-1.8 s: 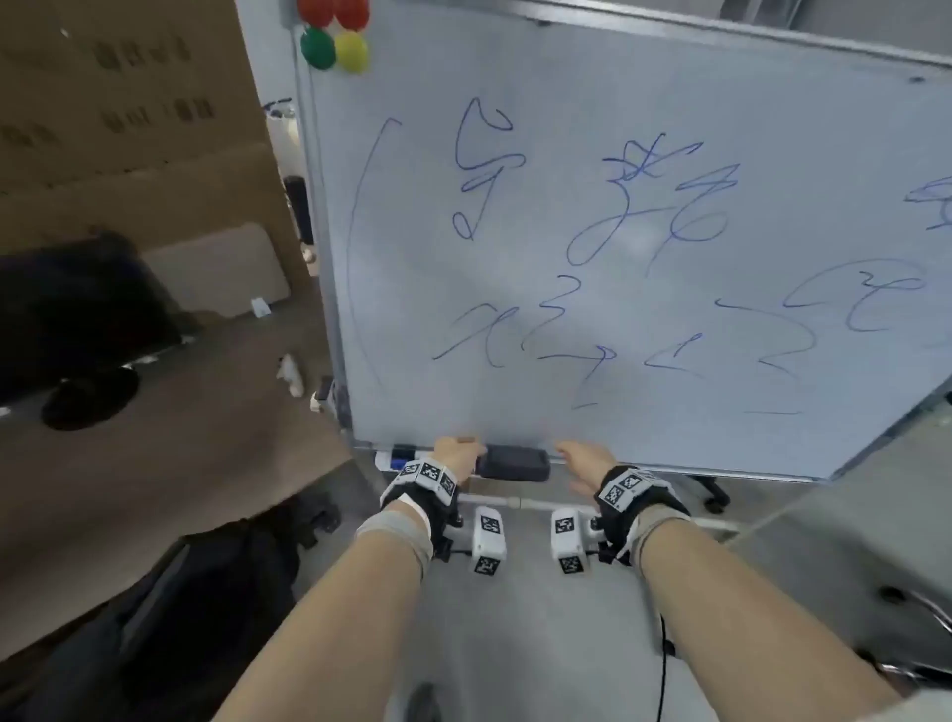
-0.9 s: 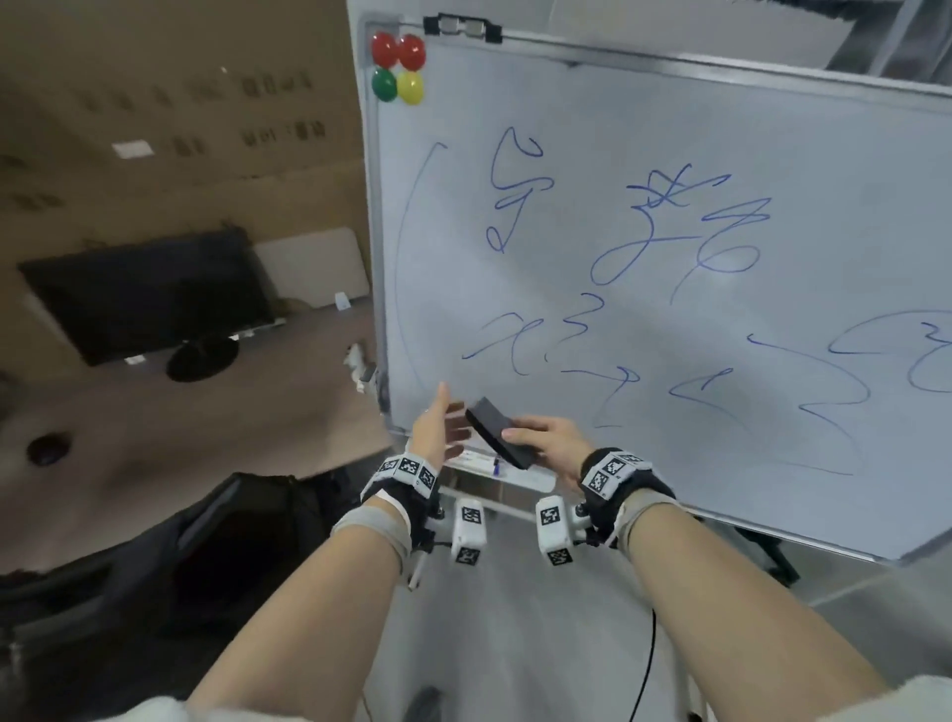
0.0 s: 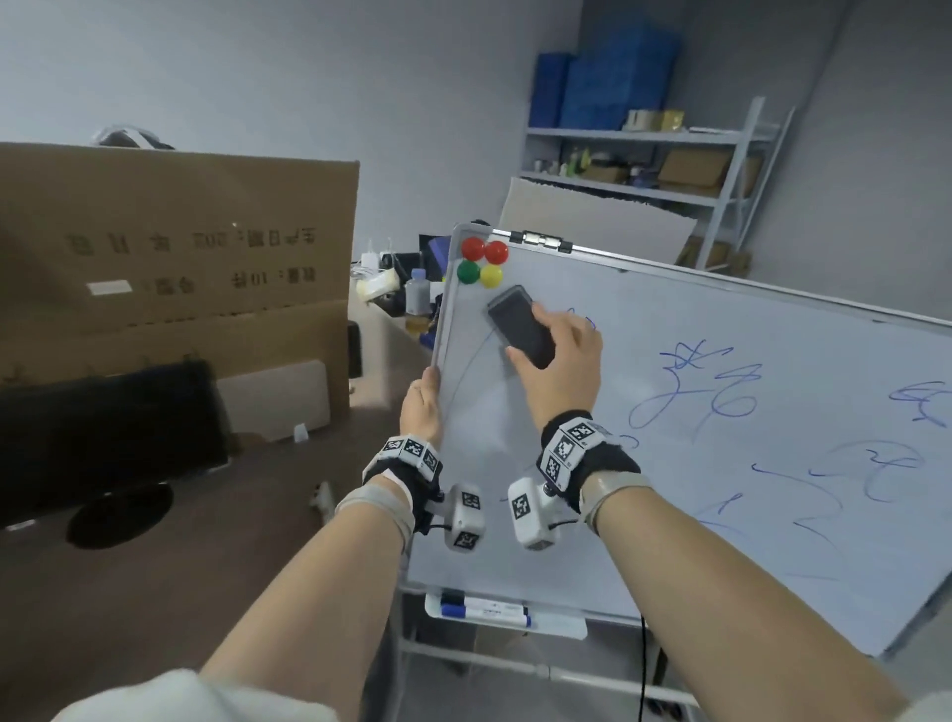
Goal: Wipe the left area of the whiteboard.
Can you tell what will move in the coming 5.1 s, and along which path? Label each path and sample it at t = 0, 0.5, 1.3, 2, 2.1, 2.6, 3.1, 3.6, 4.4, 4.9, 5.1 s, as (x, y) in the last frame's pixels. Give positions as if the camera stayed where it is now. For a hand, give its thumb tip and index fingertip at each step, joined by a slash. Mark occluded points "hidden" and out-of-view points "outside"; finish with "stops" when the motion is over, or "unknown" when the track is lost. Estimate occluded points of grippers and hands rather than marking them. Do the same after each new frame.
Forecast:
dark gray whiteboard eraser: (524, 327) (498, 345) (467, 391) (463, 448) (465, 458) (470, 527) (468, 547) (564, 350) (587, 327) (578, 354) (564, 371)
left hand: (426, 368)/(436, 382) (427, 369)/(442, 389) (419, 453)/(431, 470) (407, 494)/(414, 501) (407, 495)/(413, 499) (403, 496)/(407, 500) (400, 498)/(394, 493) (446, 335)/(442, 356) (433, 338)/(443, 355) stops
right hand: (511, 352)/(536, 309) (497, 372)/(509, 324) (473, 416)/(475, 372) (473, 477)/(470, 434) (475, 487)/(468, 443) (483, 553)/(471, 510) (480, 574)/(471, 532) (565, 374)/(586, 334) (585, 351)/(607, 310) (574, 383)/(595, 342) (567, 397)/(581, 354)

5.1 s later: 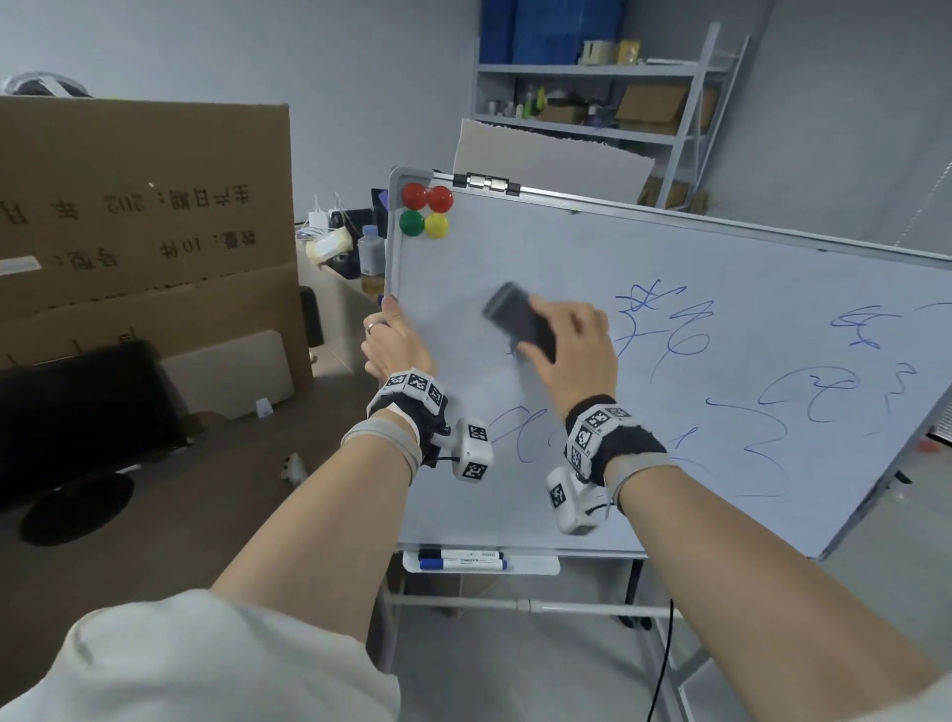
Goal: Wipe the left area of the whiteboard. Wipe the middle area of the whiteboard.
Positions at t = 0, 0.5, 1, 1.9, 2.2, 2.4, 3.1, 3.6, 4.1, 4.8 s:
dark gray whiteboard eraser: (522, 322) (524, 329) (481, 349) (517, 409) (528, 424) (520, 455) (618, 339) (674, 286) (682, 292) (663, 295)
left hand: (380, 298)/(394, 318) (379, 372)/(396, 387) (378, 405)/(391, 420) (375, 411)/(381, 423) (376, 412)/(385, 425) (373, 414)/(381, 426) (494, 332)/(443, 319) (585, 232)/(585, 174) (563, 239)/(579, 188) (585, 230)/(586, 186)
right hand: (527, 348)/(538, 303) (528, 356)/(542, 314) (491, 372)/(494, 330) (524, 439)/(530, 399) (535, 451)/(542, 418) (522, 484)/(527, 446) (609, 363)/(633, 326) (663, 309)/(692, 255) (661, 304)/(717, 263) (651, 311)/(689, 258)

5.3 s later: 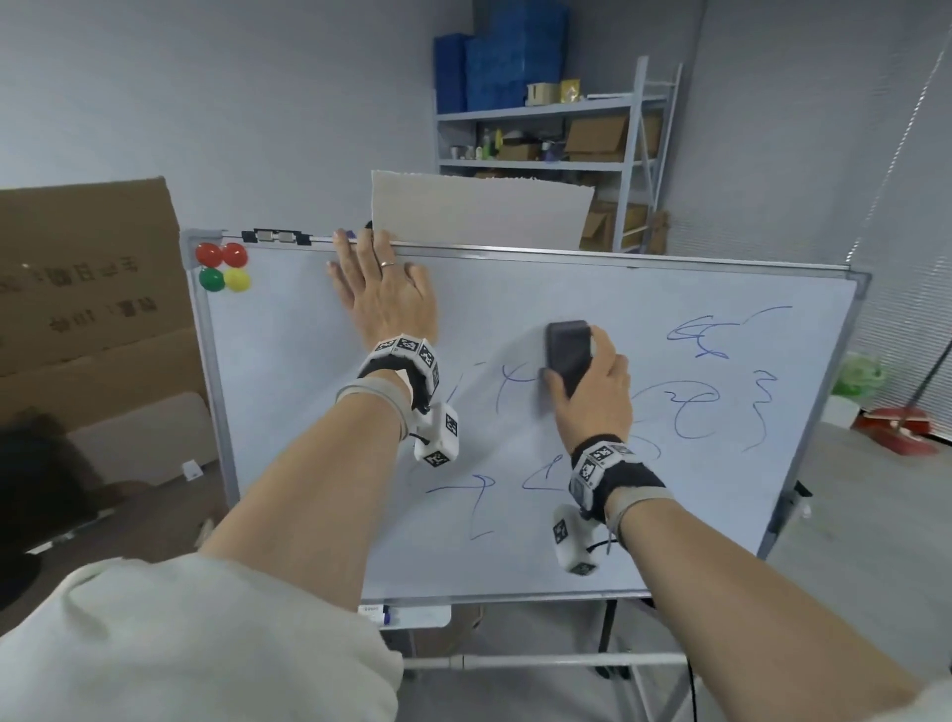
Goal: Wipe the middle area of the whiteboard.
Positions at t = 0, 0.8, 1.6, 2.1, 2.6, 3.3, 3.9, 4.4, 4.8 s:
dark gray whiteboard eraser: (568, 356) (476, 340) (450, 368) (405, 444) (415, 501) (449, 394) (469, 428) (471, 458) (468, 527)
left hand: (403, 272)/(379, 237) (382, 291)/(368, 235) (380, 298)/(362, 234) (290, 434)/(229, 431) (296, 451)/(241, 445) (341, 476)/(290, 475) (360, 470)/(307, 475) (379, 480)/(326, 491) (385, 494)/(335, 499)
right hand: (552, 372)/(593, 331) (475, 364)/(481, 315) (456, 392)/(449, 342) (422, 469)/(401, 421) (431, 525)/(412, 488) (460, 414)/(459, 374) (482, 451)/(482, 414) (487, 478)/(481, 446) (484, 549)/(471, 514)

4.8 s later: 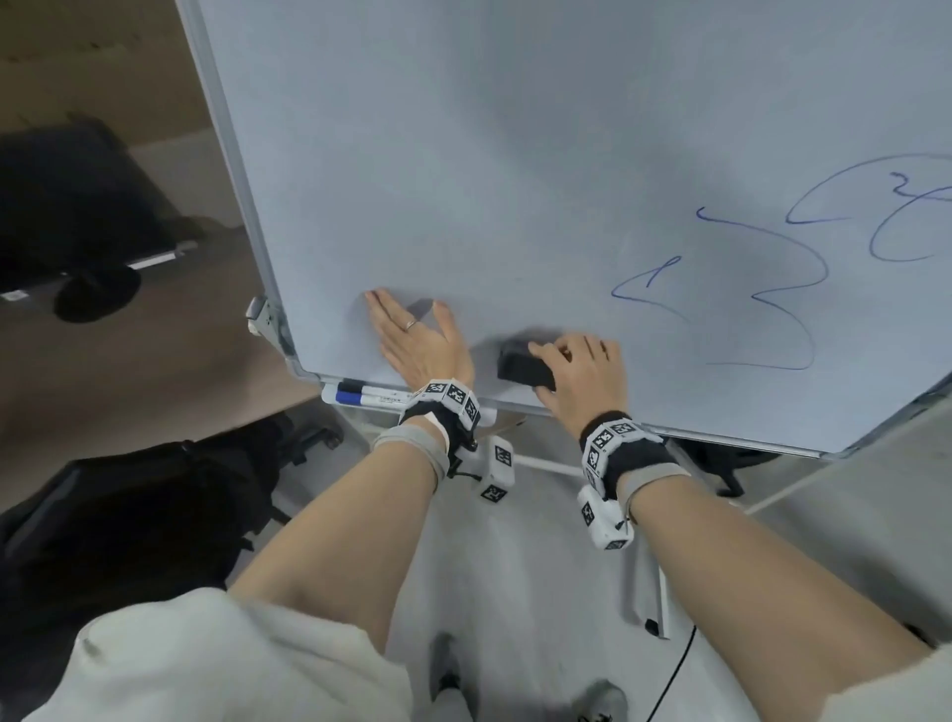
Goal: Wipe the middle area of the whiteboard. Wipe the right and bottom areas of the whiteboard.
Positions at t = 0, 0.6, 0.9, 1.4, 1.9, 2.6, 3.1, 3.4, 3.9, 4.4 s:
dark gray whiteboard eraser: (531, 366) (576, 318) (683, 231) (658, 306) (648, 314) (631, 310) (656, 297) (748, 203) (716, 281) (727, 338)
left hand: (437, 306)/(377, 296) (454, 287)/(392, 281) (506, 358)/(467, 373) (543, 419)/(530, 402) (558, 421)/(538, 405) (570, 419)/(537, 391) (581, 417)/(551, 391) (584, 412)/(560, 400) (582, 408)/(568, 407) (601, 415)/(581, 413)
right hand: (544, 395)/(539, 354) (580, 349)/(589, 300) (695, 263)/(715, 206) (669, 329)/(679, 280) (655, 340)/(662, 292) (639, 337)/(641, 289) (664, 321)/(674, 271) (746, 237)/(791, 178) (719, 309)/(739, 258) (735, 364)/(741, 318)

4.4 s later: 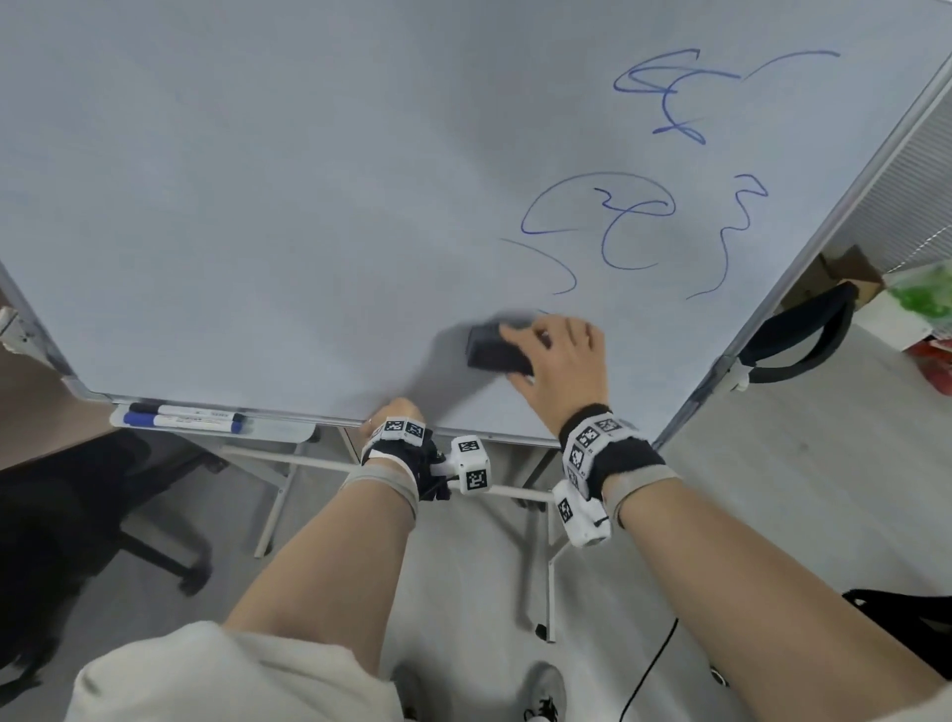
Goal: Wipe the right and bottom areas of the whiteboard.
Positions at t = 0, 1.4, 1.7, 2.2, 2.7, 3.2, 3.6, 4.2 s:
dark gray whiteboard eraser: (504, 348) (564, 378) (567, 309) (466, 358) (511, 290) (516, 204) (570, 174) (555, 272)
left hand: (413, 427)/(400, 426) (469, 447)/(459, 447) (474, 442)/(458, 446) (453, 427)/(449, 434) (491, 458)/(471, 451) (489, 448)/(463, 438) (483, 444)/(464, 437) (491, 447)/(470, 446)
right hand: (515, 374)/(513, 329) (574, 399)/(577, 365) (577, 330)/(583, 294) (478, 381)/(466, 340) (525, 313)/(522, 273) (529, 231)/(534, 182) (571, 203)/(601, 157) (560, 296)/(573, 252)

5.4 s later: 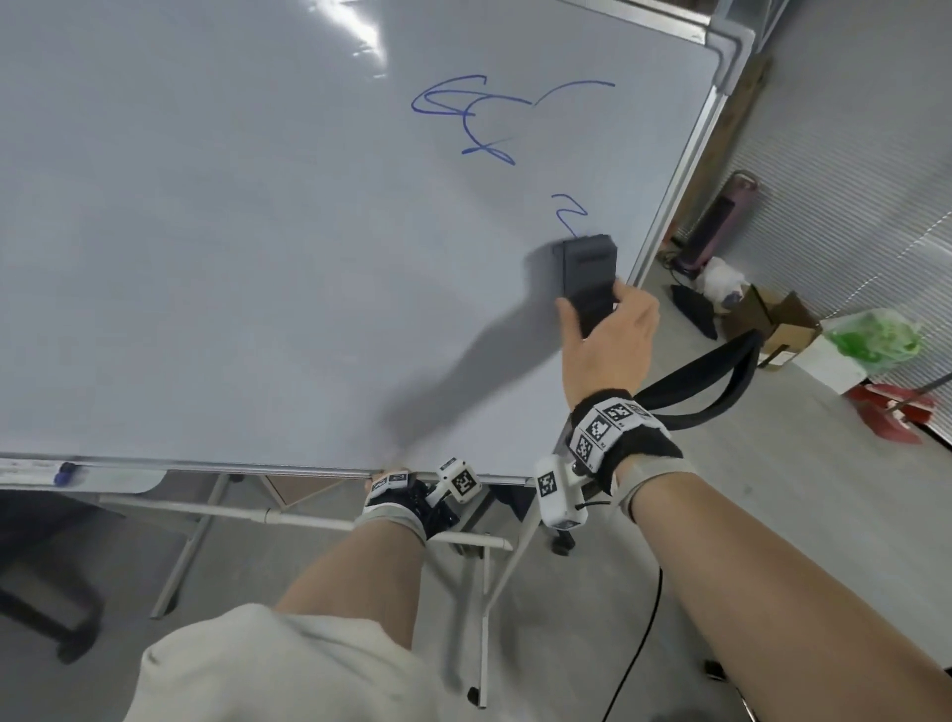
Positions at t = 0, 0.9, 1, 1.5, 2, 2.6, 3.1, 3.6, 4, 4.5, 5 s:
dark gray whiteboard eraser: (589, 281) (523, 245) (600, 224) (541, 180) (492, 146) (554, 141) (556, 129) (436, 130) (495, 106) (492, 186) (337, 214)
left hand: (442, 501)/(421, 494) (441, 511)/(422, 510) (421, 488)/(410, 484) (428, 477)/(426, 483) (433, 521)/(412, 529) (433, 523)/(410, 516) (426, 525)/(411, 498) (403, 490)/(398, 485) (418, 494)/(409, 490) (423, 521)/(386, 507) (387, 498)/(368, 505)
right hand: (561, 304)/(608, 291) (516, 275)/(557, 246) (560, 239)/(610, 232) (528, 208)/(580, 155) (483, 183)/(520, 112) (531, 177)/(571, 113) (536, 176)/(582, 97) (462, 188)/(453, 93) (487, 166)/(519, 77) (498, 232)/(506, 156) (373, 256)/(338, 179)

